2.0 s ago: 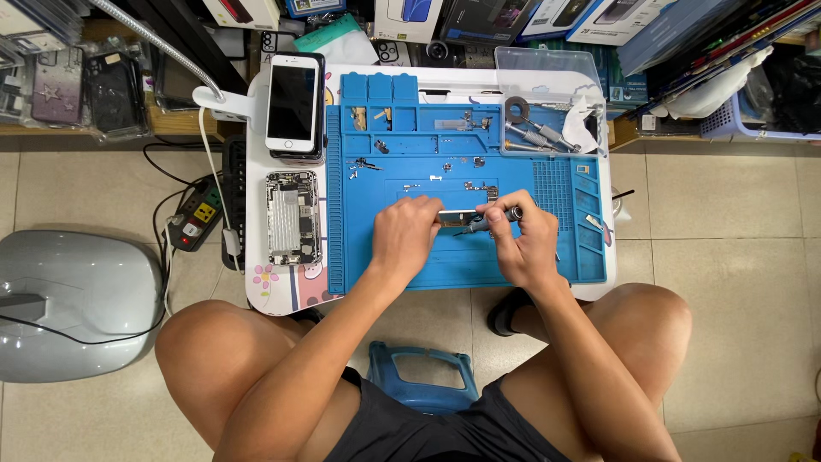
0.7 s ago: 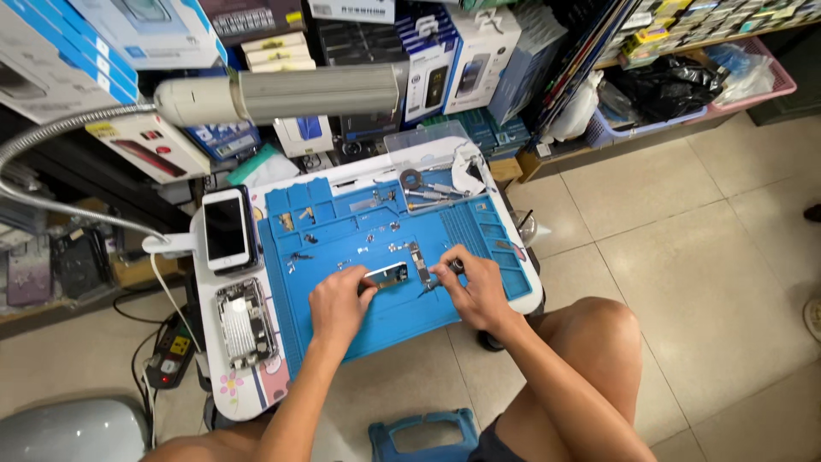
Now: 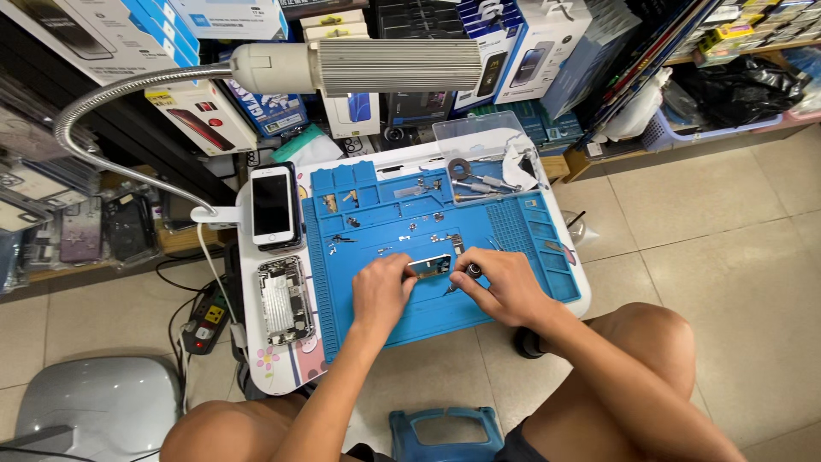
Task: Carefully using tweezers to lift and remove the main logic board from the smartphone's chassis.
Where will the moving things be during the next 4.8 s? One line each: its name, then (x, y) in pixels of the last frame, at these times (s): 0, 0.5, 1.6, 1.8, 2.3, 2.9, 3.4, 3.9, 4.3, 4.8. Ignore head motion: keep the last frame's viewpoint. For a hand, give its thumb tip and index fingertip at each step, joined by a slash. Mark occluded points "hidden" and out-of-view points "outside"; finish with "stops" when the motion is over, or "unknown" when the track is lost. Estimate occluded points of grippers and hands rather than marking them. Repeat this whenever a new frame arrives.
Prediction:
precision screwdriver: (463, 278) (457, 258) (430, 262) (429, 263) (430, 262) (427, 264) (427, 264) (428, 264) (420, 265) (417, 256)
right hand: (451, 269)/(459, 279) (449, 246)/(456, 258) (415, 260)/(426, 262) (415, 261)/(424, 263) (415, 261)/(424, 261) (414, 261)/(423, 264) (413, 263)/(423, 264) (415, 262)/(424, 264) (412, 260)/(415, 257) (408, 254)/(405, 250)

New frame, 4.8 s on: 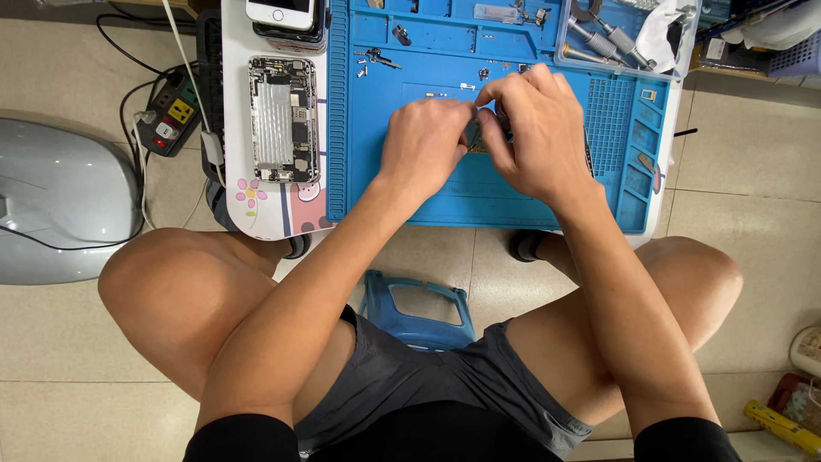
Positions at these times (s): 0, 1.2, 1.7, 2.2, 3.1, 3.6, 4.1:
precision screwdriver: (499, 118) (479, 141) (499, 131) (499, 134) (500, 136) (478, 143) (477, 141)

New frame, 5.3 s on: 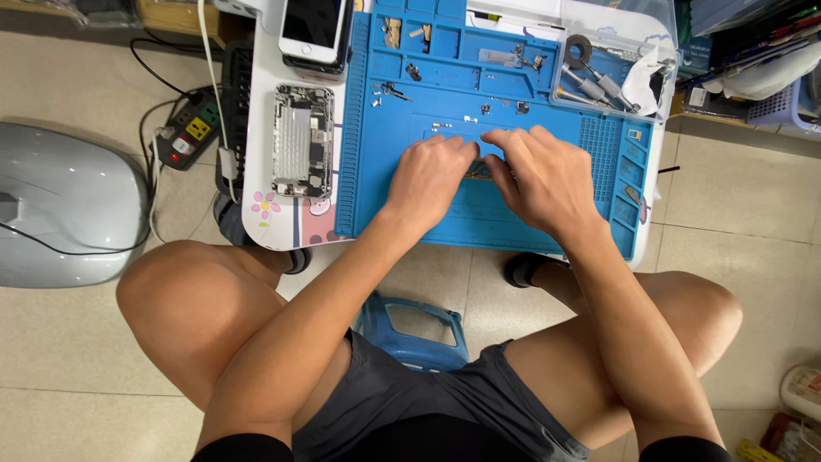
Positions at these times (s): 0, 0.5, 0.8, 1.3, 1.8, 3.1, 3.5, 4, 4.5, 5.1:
precision screwdriver: (482, 168) (485, 162) hidden hidden hidden hidden (483, 168) (498, 165) (516, 161) (558, 188)
left hand: (452, 155)/(462, 162) (456, 154)/(470, 151) (454, 172)/(468, 155) (459, 166)/(453, 166) (441, 160)/(451, 164) (458, 170)/(460, 148) (458, 168)/(466, 145) (469, 165)/(461, 159) (460, 169)/(471, 155) (456, 171)/(474, 154)
right hand: (494, 154)/(490, 138) (496, 162)/(490, 151) (499, 162)/(494, 160) (491, 148)/(495, 153) (497, 149)/(484, 139) (479, 135)/(485, 130) (484, 138)/(486, 128) (487, 136)/(487, 125) (500, 143)/(500, 122) (584, 155)/(565, 174)

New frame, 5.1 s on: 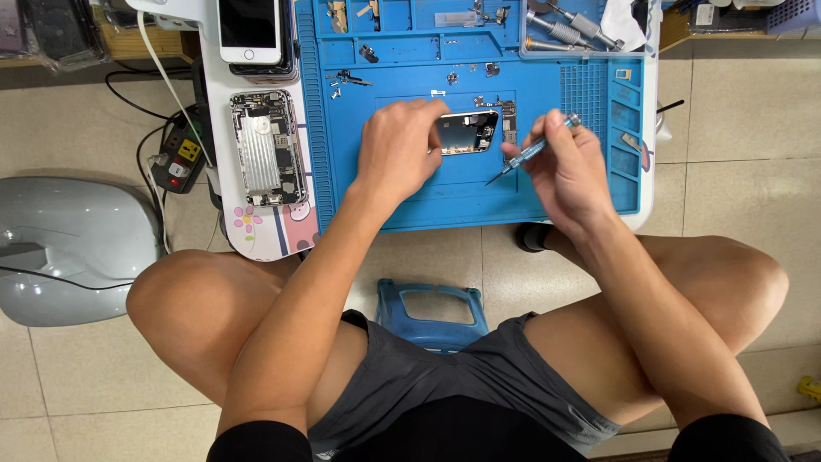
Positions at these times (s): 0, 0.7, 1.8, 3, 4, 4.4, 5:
precision screwdriver: (531, 150) (452, 209) (451, 209) (456, 203) stops
left hand: (427, 150)/(440, 130) (429, 148)/(441, 131) (445, 145)/(440, 135) (436, 149)/(453, 114) (437, 170)/(434, 162) stops
right hand: (552, 110)/(536, 133) (455, 203)/(470, 210) (456, 205)/(469, 210) (462, 199)/(471, 203) (465, 198)/(470, 201) (463, 198)/(467, 199) (458, 202)/(468, 199)

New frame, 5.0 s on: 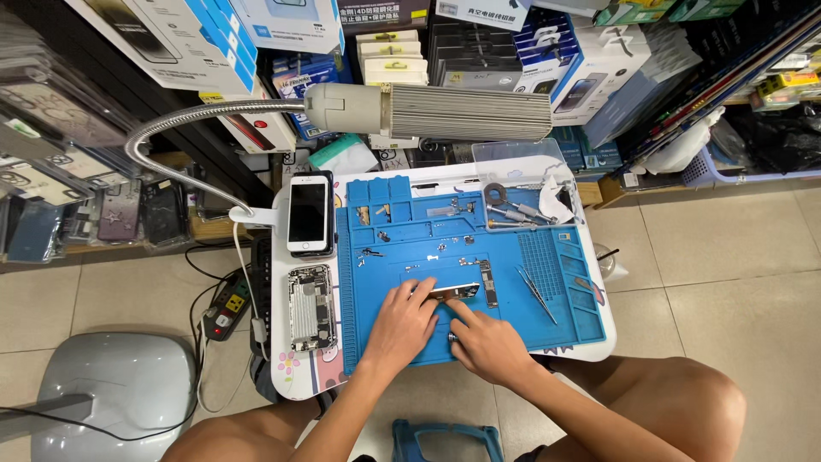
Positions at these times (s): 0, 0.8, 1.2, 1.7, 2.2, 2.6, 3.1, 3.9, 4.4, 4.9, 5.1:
precision screwdriver: (453, 338) (451, 335) (450, 337) (446, 339) (447, 337) (447, 335) (448, 334) (494, 297) (485, 286) (458, 287) (457, 284)
right hand: (454, 337)/(462, 334) (452, 334)/(459, 333) (450, 335)/(457, 332) (451, 338)/(460, 342) (452, 333)/(457, 335) (453, 332)/(458, 335) (453, 333)/(459, 334) (479, 295)/(489, 306) (476, 282)/(482, 288) (451, 282)/(458, 283) (446, 283)/(453, 284)

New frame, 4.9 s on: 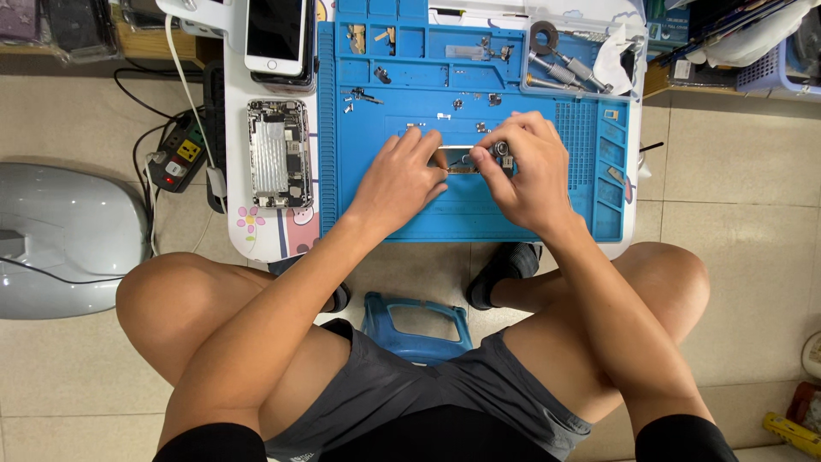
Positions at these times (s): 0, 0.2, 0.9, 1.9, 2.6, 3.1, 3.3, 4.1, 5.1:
precision screwdriver: (482, 155) (481, 151) (481, 153) (480, 156) (458, 161) (463, 155) (459, 157) stops
right hand: (475, 146)/(483, 150) (468, 148)/(475, 151) (468, 151)/(475, 153) (472, 151)/(475, 156) (467, 137)/(473, 143) (465, 149)/(470, 147) (468, 148)/(467, 144) (456, 144)/(467, 142) (470, 147)/(460, 144)

